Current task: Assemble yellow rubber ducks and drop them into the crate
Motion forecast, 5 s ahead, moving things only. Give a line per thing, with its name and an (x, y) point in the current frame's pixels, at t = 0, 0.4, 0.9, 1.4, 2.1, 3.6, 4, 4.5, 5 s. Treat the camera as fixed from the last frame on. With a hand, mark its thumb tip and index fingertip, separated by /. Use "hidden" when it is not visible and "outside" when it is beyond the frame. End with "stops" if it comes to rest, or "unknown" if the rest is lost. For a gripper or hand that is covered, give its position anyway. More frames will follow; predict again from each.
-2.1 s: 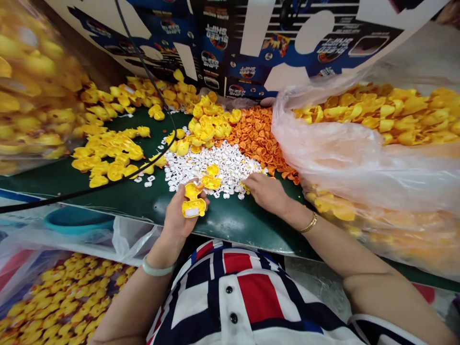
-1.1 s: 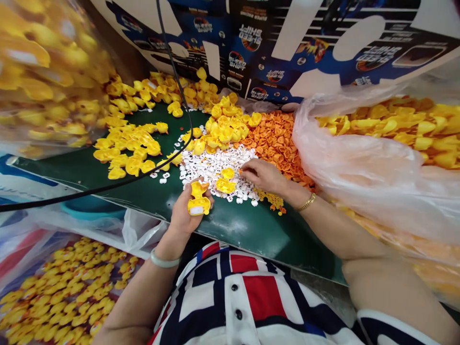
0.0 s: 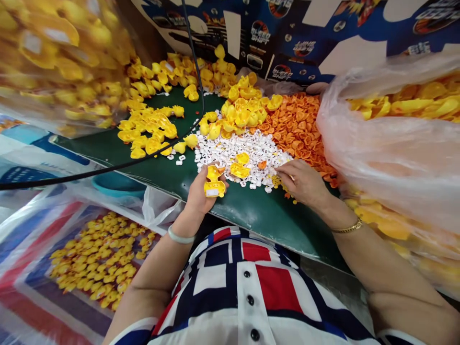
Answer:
yellow duck half shell: (240, 167) (240, 167) (240, 167) (240, 167) (240, 167) (240, 167) (237, 165) (233, 171) (249, 200)
right hand: (281, 173)/(274, 170) (309, 189)/(303, 188) (289, 183)/(283, 179) unknown

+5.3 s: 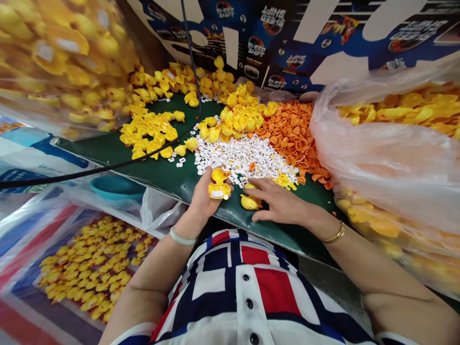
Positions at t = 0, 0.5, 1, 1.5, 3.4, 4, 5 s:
yellow duck half with white sticker: (218, 185) (227, 192) (230, 195) (238, 191) hidden hidden hidden
yellow duck half shell: (249, 198) (235, 187) (234, 190) (242, 186) hidden hidden hidden
small orange duck beak: (252, 167) (252, 167) (252, 167) (252, 167) (252, 165) (220, 190) hidden
left hand: (211, 164)/(224, 168) (218, 165)/(241, 171) (226, 167)/(244, 171) (244, 197)/(242, 175) unknown
right hand: (250, 215)/(244, 192) (237, 201)/(229, 182) (233, 204)/(225, 178) (238, 196)/(238, 184) (254, 163)/(254, 166) (229, 184)/(229, 185) (244, 174)/(239, 175)

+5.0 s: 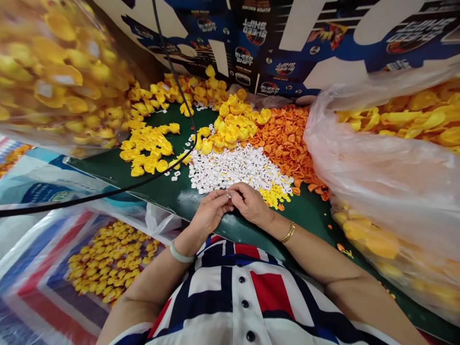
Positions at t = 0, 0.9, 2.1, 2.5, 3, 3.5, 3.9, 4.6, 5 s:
small orange duck beak: hidden (228, 191) (236, 170) (235, 171) (233, 175) (243, 189) (245, 196) (259, 213) (258, 196)
yellow duck half with white sticker: (181, 160) (181, 160) (209, 179) (230, 189) (226, 192) (231, 194) (235, 203) (241, 220) (242, 205)
left hand: (230, 195)/(229, 193) (232, 196)/(229, 189) (199, 177)/(205, 172) (226, 182)/(228, 173) (214, 174)/(226, 175) (228, 181)/(232, 182) (236, 188)/(243, 188) (246, 205)/(254, 199) (247, 189)/(254, 188)
right hand: (231, 193)/(227, 193) (233, 189)/(229, 189) (238, 172)/(234, 170) (238, 175)/(238, 169) (234, 179)/(235, 170) (245, 194)/(243, 185) (244, 201)/(241, 194) (269, 215)/(262, 200) (291, 200)/(290, 202)

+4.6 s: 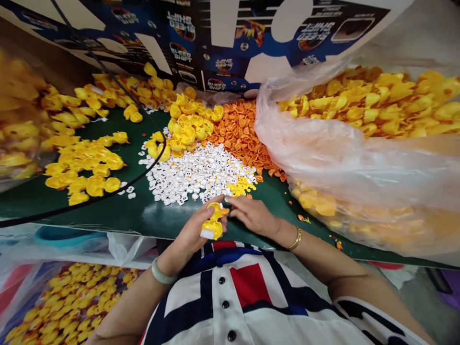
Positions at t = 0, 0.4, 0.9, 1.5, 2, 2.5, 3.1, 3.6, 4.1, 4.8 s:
small orange duck beak: (225, 211) (221, 195) (214, 186) (206, 185) (201, 186) (198, 189) (171, 195) (175, 199) hidden hidden
yellow duck half with white sticker: (213, 221) (213, 207) (208, 199) (200, 197) (191, 197) (183, 204) (156, 212) (157, 219) (168, 220) (168, 220)
yellow duck half shell: hidden hidden hidden hidden hidden (185, 138) (201, 215) (196, 208) (180, 211) (185, 207)
left hand: (212, 206)/(221, 197) (210, 190)/(218, 187) (203, 178)/(210, 179) (194, 180)/(200, 179) (185, 182)/(196, 179) (180, 185)/(194, 181) (148, 194)/(164, 191) (148, 195)/(172, 192) (161, 194)/(185, 192) (167, 190)/(191, 190)
right hand: (235, 210)/(227, 197) (255, 189)/(255, 191) (226, 213)/(220, 212) (221, 210)/(211, 203) (216, 139)/(213, 139) (190, 141)/(185, 138) (206, 215)/(208, 211) (198, 230)/(187, 208) (186, 222)/(173, 212) (188, 224)/(174, 208)

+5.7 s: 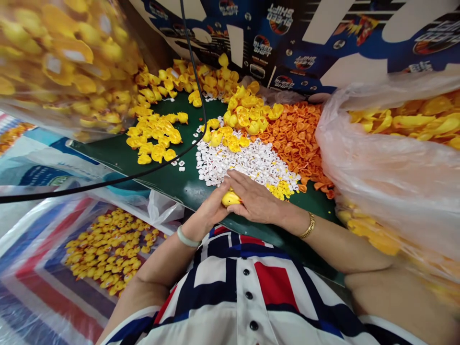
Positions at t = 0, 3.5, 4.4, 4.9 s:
bunch of yellow duck halves: hidden (196, 88) (204, 88) (221, 65)
left hand: (230, 177)/(239, 176) (204, 98)/(196, 97) (205, 85)/(198, 80) (228, 61)/(223, 65)
right hand: (229, 209)/(222, 179) (207, 186)/(212, 188) stops

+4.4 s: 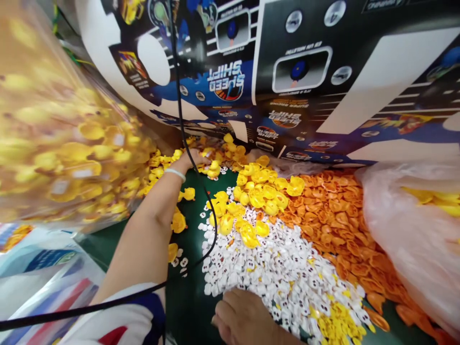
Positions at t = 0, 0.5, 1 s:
bunch of yellow duck halves: (211, 165) (226, 147) (226, 166)
left hand: (211, 163)/(206, 158) (233, 145)/(229, 145) (234, 182)/(232, 173)

